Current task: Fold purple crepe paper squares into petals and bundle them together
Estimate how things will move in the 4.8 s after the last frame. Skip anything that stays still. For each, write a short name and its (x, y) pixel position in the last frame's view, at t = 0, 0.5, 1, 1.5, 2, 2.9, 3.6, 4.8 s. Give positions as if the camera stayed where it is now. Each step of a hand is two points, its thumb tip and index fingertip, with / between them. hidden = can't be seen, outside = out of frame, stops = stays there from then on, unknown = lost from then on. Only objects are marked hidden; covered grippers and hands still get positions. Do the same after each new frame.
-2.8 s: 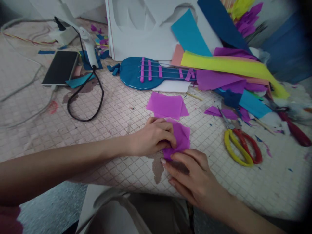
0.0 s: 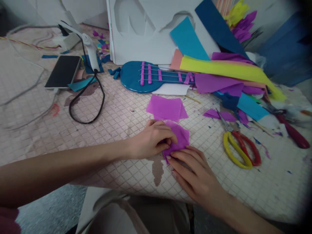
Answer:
left hand: (168, 144)/(174, 147) (168, 144)/(174, 147) (169, 145)/(175, 147) (169, 145)/(174, 147) (170, 145)/(175, 145) (150, 156)/(153, 153) (154, 163)/(166, 159) (153, 173)/(166, 163)
right hand: (177, 170)/(167, 161) (177, 170)/(169, 161) (176, 170)/(169, 161) (176, 170)/(168, 161) (175, 171)/(166, 162) (176, 170)/(166, 163) (178, 169)/(168, 158) (183, 172)/(172, 162)

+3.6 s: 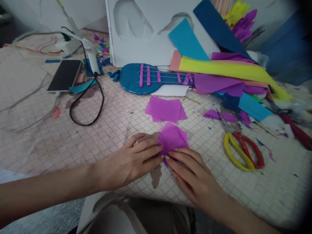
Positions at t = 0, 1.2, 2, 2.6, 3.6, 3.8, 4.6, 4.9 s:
folded purple crepe paper: (173, 141) (172, 142) (172, 142) (171, 142) (172, 142) (172, 144) (170, 145) (167, 144)
left hand: (152, 165)/(164, 161) (151, 175)/(164, 165) (154, 185)/(169, 166) (155, 187)/(170, 166) (152, 183)/(170, 167) (152, 182)/(169, 160) (151, 136)/(159, 124) (165, 128)/(172, 116)
right hand: (177, 172)/(166, 160) (182, 175)/(170, 164) (192, 161)/(183, 156) (190, 163)/(183, 153) (196, 151)/(195, 135) (192, 151)/(184, 137) (189, 142)/(176, 136) (185, 141)/(177, 133)

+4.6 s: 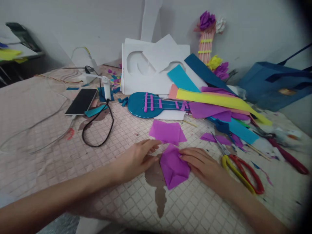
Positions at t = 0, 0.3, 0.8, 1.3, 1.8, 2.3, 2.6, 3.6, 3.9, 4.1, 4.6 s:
folded purple crepe paper: (174, 167) (171, 166) (167, 163) stops
left hand: (156, 158)/(163, 146) (168, 150)/(174, 139) (175, 146)/(184, 145) (163, 180)/(165, 180) (157, 169)/(161, 168) (163, 172)/(163, 172) (160, 170)/(162, 172) (160, 170)/(161, 174) stops
right hand: (191, 164)/(179, 159) (187, 164)/(179, 156) (185, 167)/(176, 161) (187, 169)/(179, 165) (184, 171)/(177, 170) (181, 174)/(175, 171) (181, 173)/(175, 172) (188, 173)/(178, 167) (191, 164)/(184, 156) (186, 168)/(177, 158) (181, 163)/(177, 162)

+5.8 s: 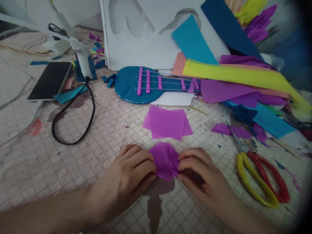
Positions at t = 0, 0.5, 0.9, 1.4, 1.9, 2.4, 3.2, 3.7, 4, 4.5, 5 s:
left hand: (156, 173)/(158, 176) (156, 172)/(157, 175) (154, 167)/(155, 171) (154, 165)/(154, 170) (154, 164)/(153, 169) (154, 164)/(152, 170) (153, 162)/(155, 165) (154, 163)/(163, 166) (160, 167)/(161, 165) (151, 167)/(158, 160) (143, 157)/(152, 153)
right hand: (182, 172)/(179, 174) (182, 170)/(181, 174) (181, 167)/(180, 173) (180, 167)/(181, 173) (181, 168)/(181, 173) (179, 167)/(181, 173) (180, 167)/(180, 169) (179, 167)/(172, 168) (175, 167)/(174, 168) (182, 168)/(179, 168) (182, 169)/(180, 167)

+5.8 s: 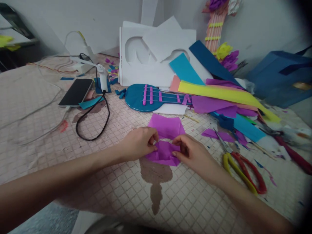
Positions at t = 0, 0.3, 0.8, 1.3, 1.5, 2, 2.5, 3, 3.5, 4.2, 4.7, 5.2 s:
folded purple crepe paper: (164, 153) (164, 154) (160, 145) (168, 155) (169, 160) (176, 168) (170, 164) (170, 164) (170, 163) stops
left hand: (154, 148)/(156, 143) (154, 146)/(154, 146) (153, 143)/(150, 140) (163, 169)/(162, 164) (153, 171)/(158, 161) (166, 161)/(172, 162) (162, 175)/(163, 174) (161, 169)/(162, 170) (161, 166)/(160, 169) (160, 166)/(157, 169) (159, 164)/(157, 167) (158, 164)/(155, 167)
right hand: (175, 151)/(174, 146) (180, 145)/(176, 144) (184, 147)/(182, 146) (168, 173)/(167, 171) (178, 177)/(171, 176) (198, 183)/(189, 185) (191, 175)/(183, 173) (186, 180)/(178, 179) (181, 179)/(177, 178) (180, 171)/(179, 175) stops

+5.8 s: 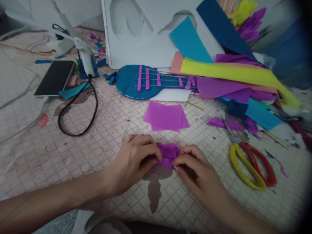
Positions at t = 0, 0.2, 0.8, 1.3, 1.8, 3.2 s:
left hand: (155, 158)/(161, 161) (155, 158)/(162, 162) (157, 161)/(159, 161) (158, 162)/(161, 162) (152, 156)/(162, 149) (159, 162)/(165, 161)
right hand: (181, 165)/(175, 168) (180, 165)/(174, 166) (183, 179)/(169, 168) (187, 163)/(183, 150) (182, 154)/(176, 156) (180, 168)/(172, 164)

